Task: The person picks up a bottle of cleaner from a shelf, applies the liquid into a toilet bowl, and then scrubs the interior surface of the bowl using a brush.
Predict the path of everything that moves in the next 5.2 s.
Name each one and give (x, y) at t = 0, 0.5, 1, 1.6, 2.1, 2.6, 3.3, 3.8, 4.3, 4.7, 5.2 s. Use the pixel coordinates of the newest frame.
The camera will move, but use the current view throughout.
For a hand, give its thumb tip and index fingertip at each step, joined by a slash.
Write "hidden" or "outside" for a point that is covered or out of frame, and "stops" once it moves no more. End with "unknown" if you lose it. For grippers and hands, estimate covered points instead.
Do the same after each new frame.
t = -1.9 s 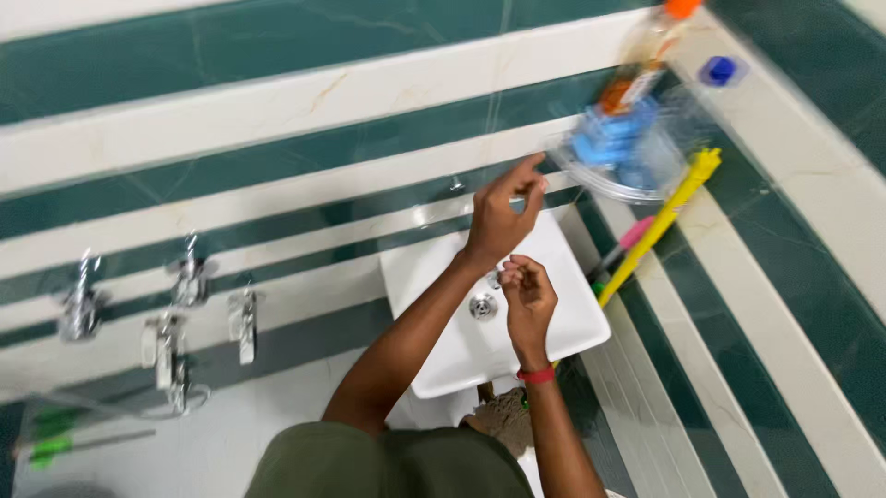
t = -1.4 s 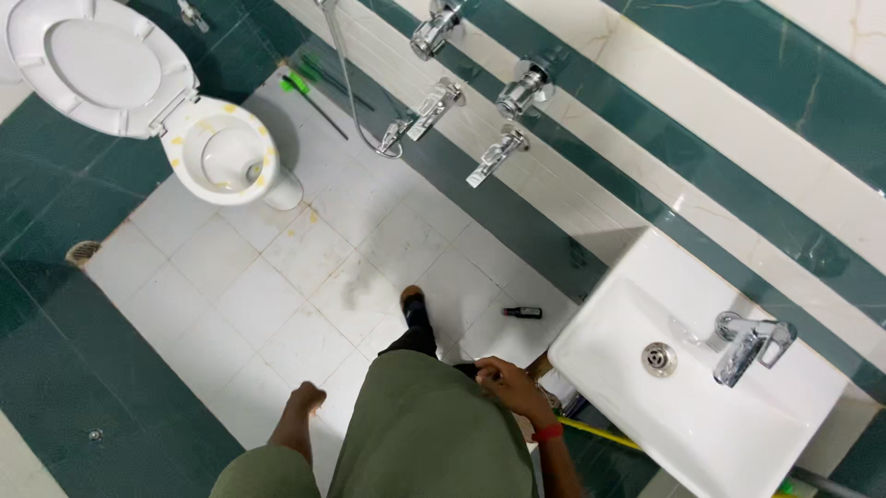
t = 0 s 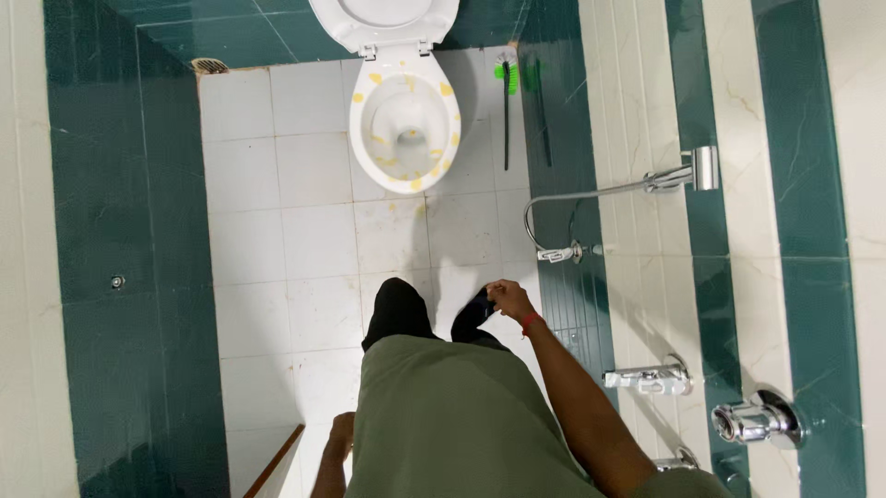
green toilet brush with dark handle: (507, 108) (507, 108) (507, 108) (507, 108) (490, 123) (463, 103) (332, 34) (351, 44) (352, 66) (374, 58) (346, 56)
left hand: (367, 409)/(371, 419) (358, 281)/(360, 285) (451, 264)/(454, 259) (471, 272)/(470, 265) (475, 265)/(474, 265) (475, 233)/(473, 241) (420, 165)/(432, 155) (416, 182)/(430, 164) (415, 199)/(428, 182) (421, 201)/(431, 178) (411, 237)/(423, 221)
right hand: (488, 285)/(486, 288) (482, 289)/(484, 285) (478, 252)/(480, 259) (503, 204)/(514, 204) (506, 206)/(505, 214) (502, 254)/(500, 260) (448, 196)/(432, 212) (428, 152)/(409, 144) (424, 170)/(404, 156) (409, 188)/(410, 158) (406, 173)/(408, 158)

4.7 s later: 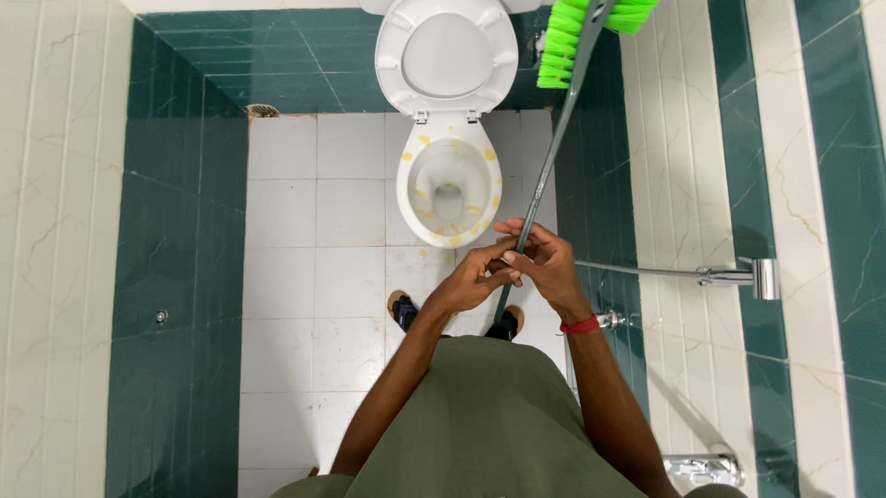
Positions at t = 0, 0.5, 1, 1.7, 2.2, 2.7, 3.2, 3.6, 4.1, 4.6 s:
green toilet brush with dark handle: (561, 131) (548, 134) (518, 133) (482, 150) (546, 155) (533, 219) (504, 241) (464, 227) (434, 222) (472, 208)
left hand: (520, 274)/(530, 245) (502, 314)/(507, 290) (496, 287)/(491, 291) (467, 296)/(467, 307) (528, 323)/(524, 322) (441, 324)/(430, 310) (449, 322)/(444, 321) (509, 332)/(508, 328) (505, 323)/(488, 320) (514, 323)/(501, 319)
right hand: (507, 256)/(508, 220) (507, 239)/(504, 218) (484, 237)/(490, 209) (490, 241)/(478, 233) (513, 247)/(525, 229) (539, 296)/(544, 291) (519, 303)/(523, 292) (479, 290)/(478, 290) (478, 280)/(460, 282) (501, 275)/(489, 272)

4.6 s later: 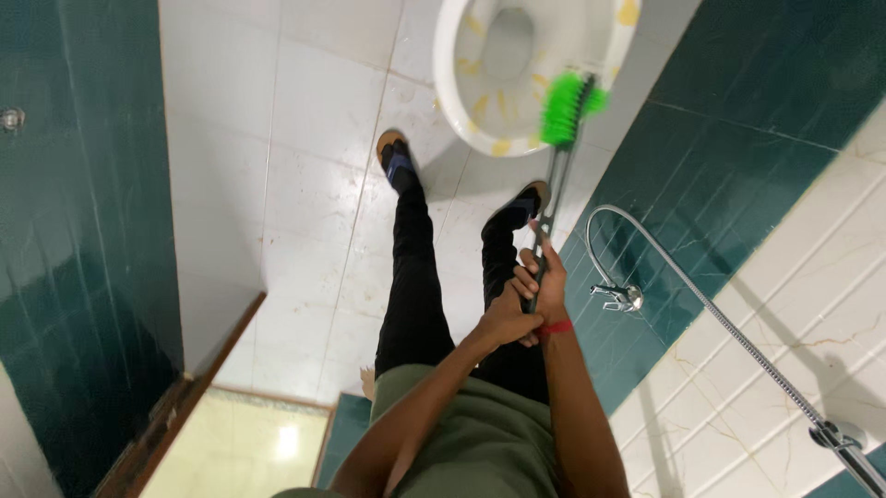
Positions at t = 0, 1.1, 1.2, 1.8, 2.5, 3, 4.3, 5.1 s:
green toilet brush with dark handle: (558, 177) (669, 156) (683, 160) (472, 190) (466, 165) (493, 163) (475, 125) (524, 131)
left hand: (539, 315)/(521, 287) (580, 280)/(580, 282) (573, 301)/(577, 297) (499, 308)/(499, 292) (497, 292)/(503, 282) (502, 289)/(500, 294) (502, 257)/(501, 253) (603, 223)/(608, 218)
right hand: (547, 241)/(530, 222) (610, 208)/(610, 201) (607, 226)/(610, 216) (470, 249)/(489, 231) (463, 228)/(473, 213) (474, 218)/(483, 202) (469, 187)/(483, 172) (554, 185)/(553, 176)

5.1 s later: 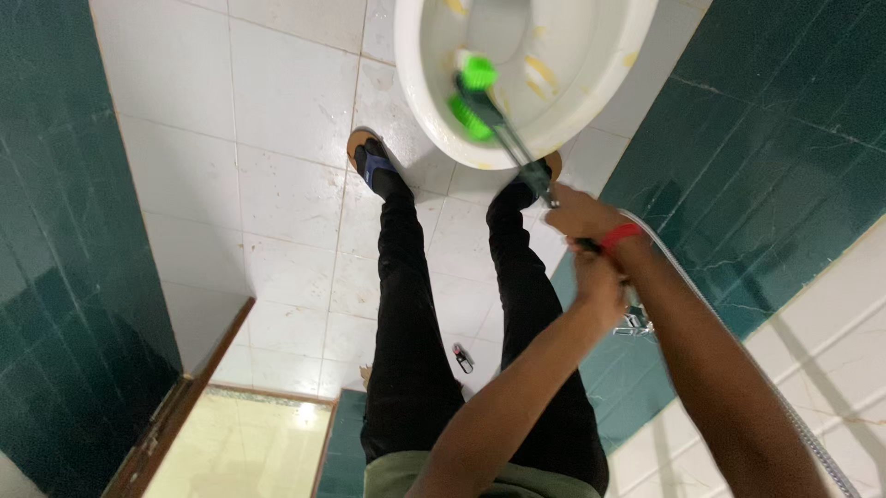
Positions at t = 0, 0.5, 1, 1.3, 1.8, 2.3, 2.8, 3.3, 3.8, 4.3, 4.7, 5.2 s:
green toilet brush with dark handle: (515, 148) (449, 131) (471, 95) (457, 165) (416, 165) (427, 51) (454, 23) (448, 38) (450, 103) (436, 94) (442, 134) (440, 129)
left hand: (610, 254)/(617, 248) (473, 287)/(476, 295) (477, 267)/(479, 273) (482, 295)/(481, 301) (490, 265)/(480, 261) (496, 223)/(490, 224) (508, 200)/(504, 186) (504, 204)/(505, 193) (486, 243)/(483, 241) (486, 217)/(485, 203) (484, 245)/(481, 235) (485, 265)/(478, 244)
right hand: (551, 216)/(550, 202) (443, 234)/(443, 216) (448, 205)/(450, 187) (435, 244)/(456, 232) (427, 234)/(440, 228) (431, 157)/(443, 150) (451, 127)/(465, 124) (452, 136)/(467, 137) (443, 159)/(449, 167) (443, 156)/(448, 173) (446, 191)/(446, 199) (440, 194)/(443, 200)

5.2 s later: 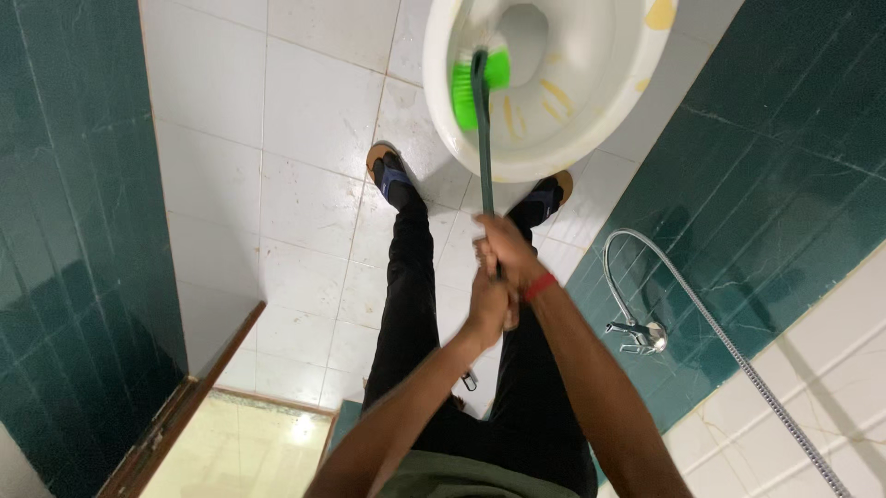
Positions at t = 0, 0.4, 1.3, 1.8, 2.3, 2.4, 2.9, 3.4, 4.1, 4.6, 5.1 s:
green toilet brush with dark handle: (485, 149) (488, 106) (488, 182) (494, 170) (594, 126) (577, 162) (503, 142) (516, 152) (524, 92) (512, 86) (515, 74)
left hand: (512, 288)/(508, 267) (508, 251)/(505, 241) (508, 320)/(508, 308) (516, 306)/(513, 307) (564, 288)/(562, 275) (560, 307)/(555, 286) (579, 268)/(574, 268) (595, 250)/(593, 257) (576, 246)/(572, 228) (533, 240)/(532, 242) (517, 223)/(519, 229)
right hand: (476, 213)/(477, 219) (474, 177)/(477, 186) (473, 251)/(478, 262) (477, 231)/(487, 241) (538, 213)/(552, 219) (530, 240)/(544, 243) (507, 210)/(520, 211) (525, 210)/(543, 213) (520, 192)/(528, 198) (496, 180)/(500, 182) (490, 154)/(492, 161)

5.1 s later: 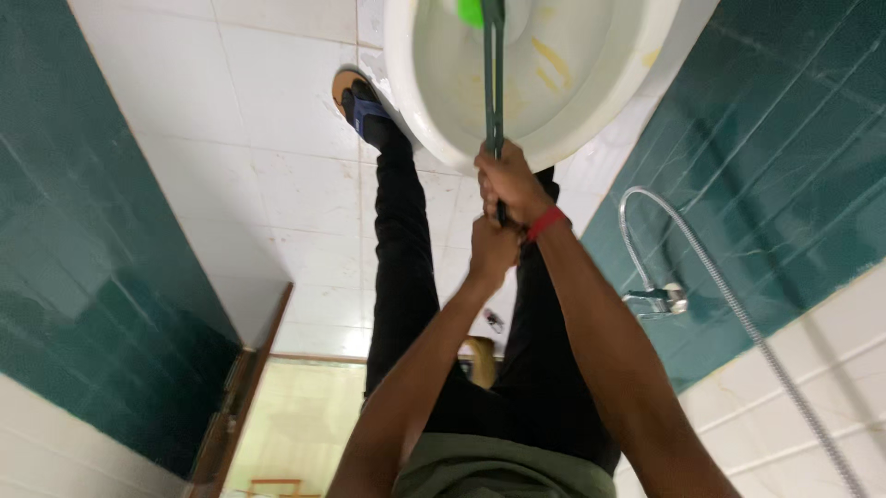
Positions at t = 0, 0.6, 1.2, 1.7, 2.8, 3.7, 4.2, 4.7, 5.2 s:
green toilet brush with dark handle: (494, 69) (445, 124) (490, 74) (438, 45) (437, 91) (474, 170) (464, 120) (586, 82) (588, 30)
left hand: (517, 228)/(520, 234) (474, 290)/(476, 283) (511, 257)/(513, 258) (533, 222)/(524, 197) (515, 250)/(515, 236) (513, 300)/(508, 292) (503, 267)/(504, 263) (529, 264)/(521, 271) (530, 198)/(526, 201)
right hand: (479, 163)/(482, 169) (442, 223)/(456, 224) (459, 186)/(478, 186) (464, 154)/(484, 150) (453, 200)/(468, 191) (467, 257)/(474, 256) (461, 211)/(468, 213) (511, 185)/(522, 193) (531, 116)/(547, 121)

